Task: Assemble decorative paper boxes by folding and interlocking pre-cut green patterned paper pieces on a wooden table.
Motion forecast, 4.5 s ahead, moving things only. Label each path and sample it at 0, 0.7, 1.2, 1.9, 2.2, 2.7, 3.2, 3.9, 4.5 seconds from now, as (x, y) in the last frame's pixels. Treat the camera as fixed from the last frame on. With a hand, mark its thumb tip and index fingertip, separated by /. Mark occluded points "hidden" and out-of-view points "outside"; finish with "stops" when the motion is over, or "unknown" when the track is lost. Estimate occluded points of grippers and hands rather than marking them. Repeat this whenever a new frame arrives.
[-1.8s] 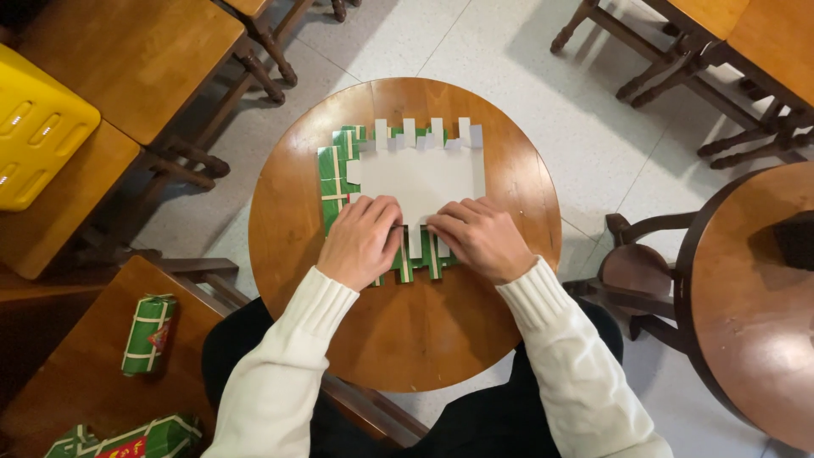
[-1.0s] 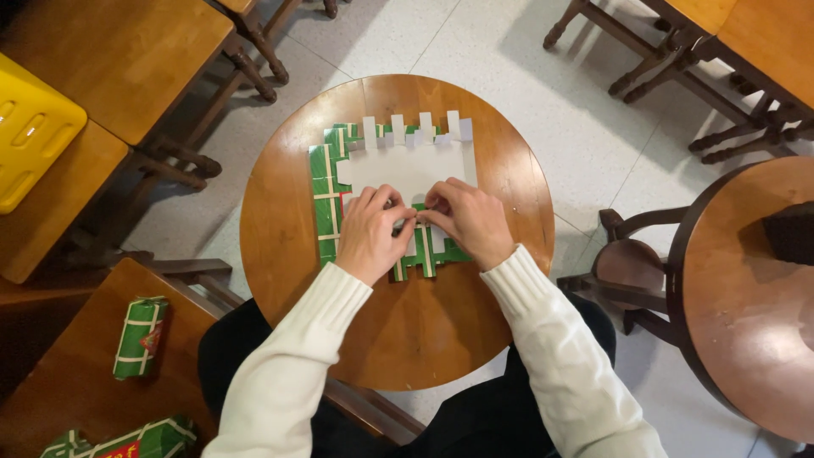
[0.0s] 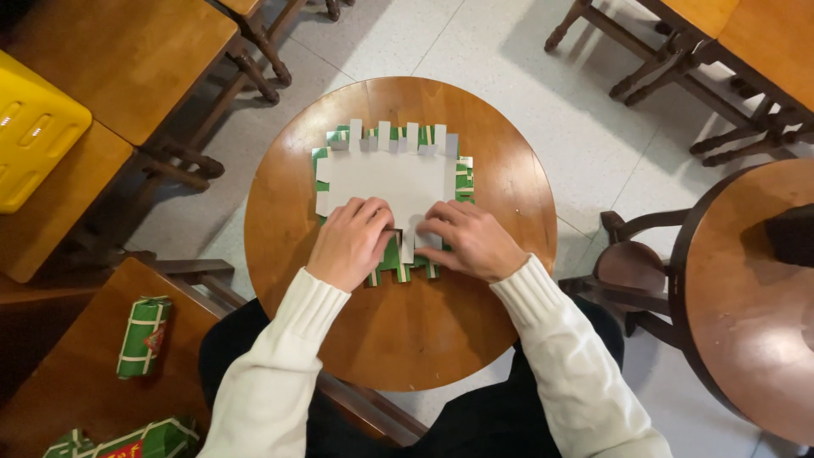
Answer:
green patterned paper box piece with white inside: (388, 188) (386, 190) (387, 189) (385, 178) (390, 175) (394, 167) (404, 164) (418, 174) (417, 182)
left hand: (388, 231)/(387, 230) (412, 230)/(406, 221) (419, 241)/(411, 222) (330, 192)/(318, 188) (331, 186)/(322, 172) (329, 184)/(324, 160) (312, 165)/(333, 165) (398, 221)/(388, 180) (386, 206)/(376, 170)
right hand: (420, 247)/(423, 232) (423, 227)/(429, 219) (424, 241)/(429, 218) (451, 220)/(451, 214) (449, 217)/(454, 198) (473, 188)/(469, 154) (474, 177)/(485, 162) (441, 199)/(456, 181) (460, 196)/(459, 185)

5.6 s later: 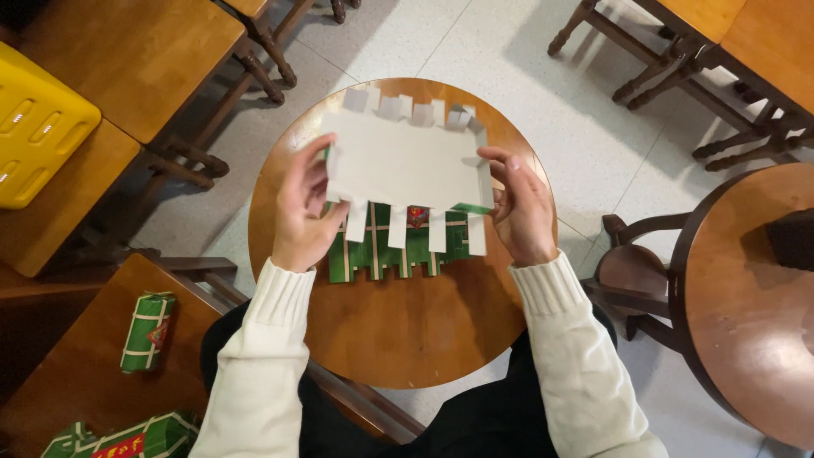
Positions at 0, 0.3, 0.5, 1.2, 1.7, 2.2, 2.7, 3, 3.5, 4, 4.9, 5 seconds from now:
green patterned paper box piece with white inside: (407, 163) (405, 165) (406, 179) (410, 214) (407, 222) (407, 221) (408, 226) (413, 230) (413, 237) (408, 240) (404, 225) (397, 197)
left hand: (352, 199)/(337, 140) (343, 175)/(322, 182) (351, 186)/(325, 191) (362, 198)/(354, 158) (352, 193)/(362, 179) (360, 188)/(362, 179) (373, 196)/(367, 169) (385, 201)/(384, 180) (390, 209)/(404, 196) (379, 184)/(388, 202) (385, 203)/(376, 197) (360, 185)/(349, 179)
right hand: (514, 163)/(489, 151) (480, 192)/(484, 182) (475, 190)/(480, 174) (463, 180)/(467, 159) (496, 183)/(466, 175) (458, 185)/(459, 168) (459, 187)/(454, 164) (449, 198)/(445, 175) (443, 192)/(443, 190) (421, 215)/(429, 200) (449, 188)/(458, 142) (499, 174)/(497, 130)

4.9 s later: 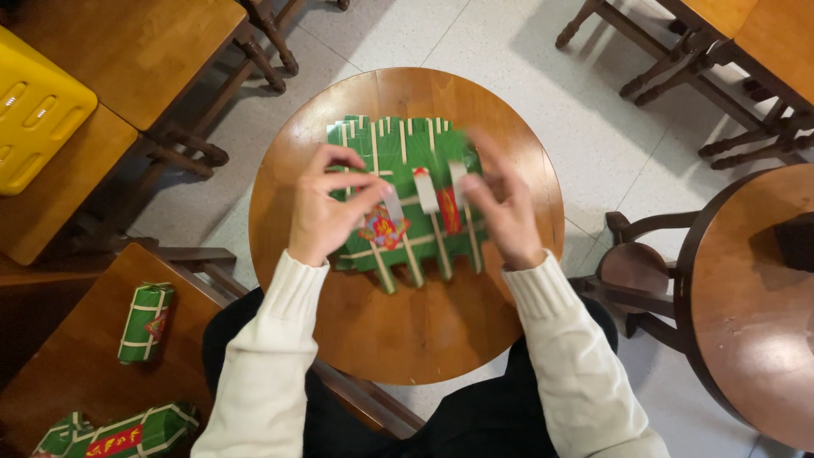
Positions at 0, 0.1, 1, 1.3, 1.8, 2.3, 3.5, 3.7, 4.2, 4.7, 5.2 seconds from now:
green patterned paper box piece with white inside: (412, 216) (406, 188) (407, 161) (409, 145) (410, 149) (423, 153) (408, 145) (412, 149) (391, 162) (420, 194) (432, 198)
left hand: (392, 194)/(384, 188) (368, 175)/(356, 169) (370, 181)/(366, 175) (373, 174)/(370, 169) (375, 177)/(370, 174) (383, 181)/(383, 177) (370, 177)/(368, 172) (318, 157)/(318, 142) (341, 162)/(342, 161) (380, 179)/(375, 175) (386, 191)/(383, 190)
right hand: (459, 180)/(469, 133) (512, 166)/(509, 121) (459, 189)/(463, 179) (510, 157)/(488, 169) (473, 183)/(468, 167) (463, 175)/(466, 174) (442, 201)/(465, 161) (443, 203)/(468, 160) (474, 191)/(468, 164) (476, 177)/(473, 180) (488, 176)/(472, 192)

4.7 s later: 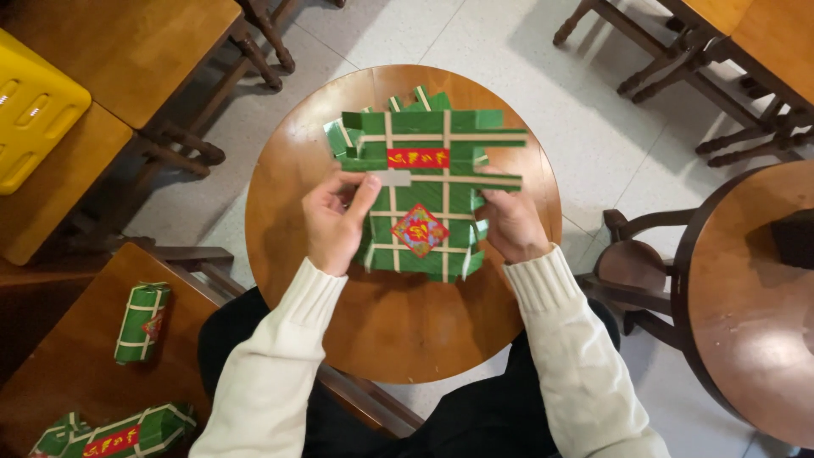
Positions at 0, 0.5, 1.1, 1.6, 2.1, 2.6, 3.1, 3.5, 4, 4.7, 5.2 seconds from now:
green patterned paper box piece with white inside: (420, 193) (432, 197) (422, 197) (428, 209) (440, 207) (369, 135) (410, 163) (428, 185) (408, 174) (420, 159) (425, 165)
left hand: (380, 178)/(375, 174) (386, 190)/(382, 189) (380, 189)/(379, 187) (386, 193)/(382, 194) (403, 206)/(397, 203) (332, 160)/(331, 154) (382, 186)/(376, 180) (368, 184)/(365, 176) (311, 154)/(360, 155) (347, 190)/(355, 136) (376, 208)/(366, 177)
right hand: (477, 176)/(473, 179) (488, 175)/(472, 191) (494, 170)/(477, 192) (518, 157)/(493, 181) (494, 157)/(490, 178) (557, 146)/(532, 135) (445, 192)/(468, 141) (480, 176)/(491, 161) (484, 170)/(488, 164) (489, 185)/(486, 163) (465, 203)/(471, 167)

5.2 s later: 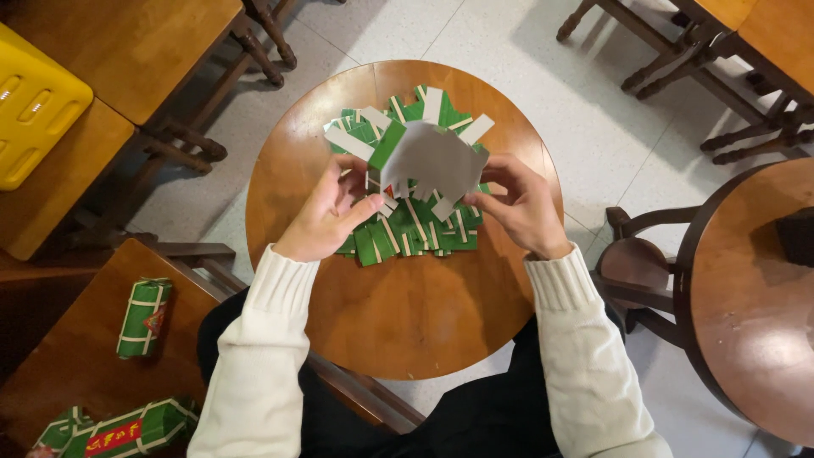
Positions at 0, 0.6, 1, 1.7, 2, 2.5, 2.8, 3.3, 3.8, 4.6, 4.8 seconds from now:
green patterned paper box piece with white inside: (426, 160) (412, 189) (406, 189) (412, 196) (403, 195) (404, 195) (406, 188) (407, 189) (407, 200) (406, 195) (405, 190)
left hand: (377, 205)/(367, 173) (377, 234)/(362, 161) (379, 231)/(366, 166) (412, 250)/(386, 178) (404, 238)/(388, 179) (415, 229)/(398, 176) (398, 224)/(378, 171) (403, 230)/(382, 185) (412, 231)/(394, 159) (394, 224)/(384, 166) (397, 207)/(381, 183)
right hand: (466, 199)/(473, 163) (453, 212)/(455, 181) (451, 206)/(453, 181) (442, 220)/(447, 179) (439, 223)/(439, 174) (421, 222)/(427, 163) (432, 219)/(434, 173) (429, 225)/(424, 184) (402, 234)/(409, 166) (399, 228)/(409, 160) (421, 243)/(421, 182)

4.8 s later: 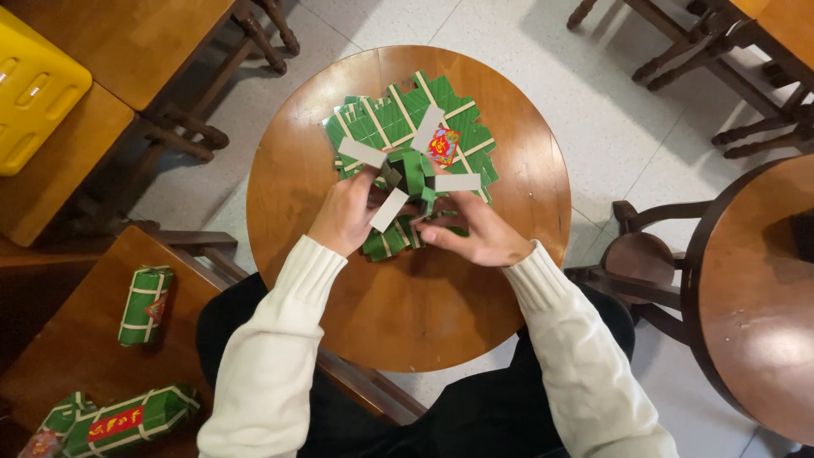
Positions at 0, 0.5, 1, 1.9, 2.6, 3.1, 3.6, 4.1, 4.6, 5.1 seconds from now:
green patterned paper box piece with white inside: (410, 182) (412, 181) (418, 173) (423, 167) (430, 168) (434, 166) (439, 165) (439, 181) (413, 188) (415, 187)
left hand: (402, 200)/(385, 175) (413, 199)/(395, 178) (418, 208)/(399, 167) (434, 221)/(398, 190) (436, 211)/(407, 200) (435, 215)/(403, 201) (426, 216)/(409, 201) (427, 218)/(413, 166) (417, 222)/(394, 178) (408, 220)/(380, 174)
right hand: (425, 237)/(426, 175) (421, 215)/(432, 208) (431, 203)/(444, 199) (435, 187)/(445, 160) (428, 200)/(434, 164) (441, 199)/(449, 151) (439, 191)/(451, 148) (425, 214)/(442, 145) (407, 218)/(419, 163) (439, 213)/(455, 177)

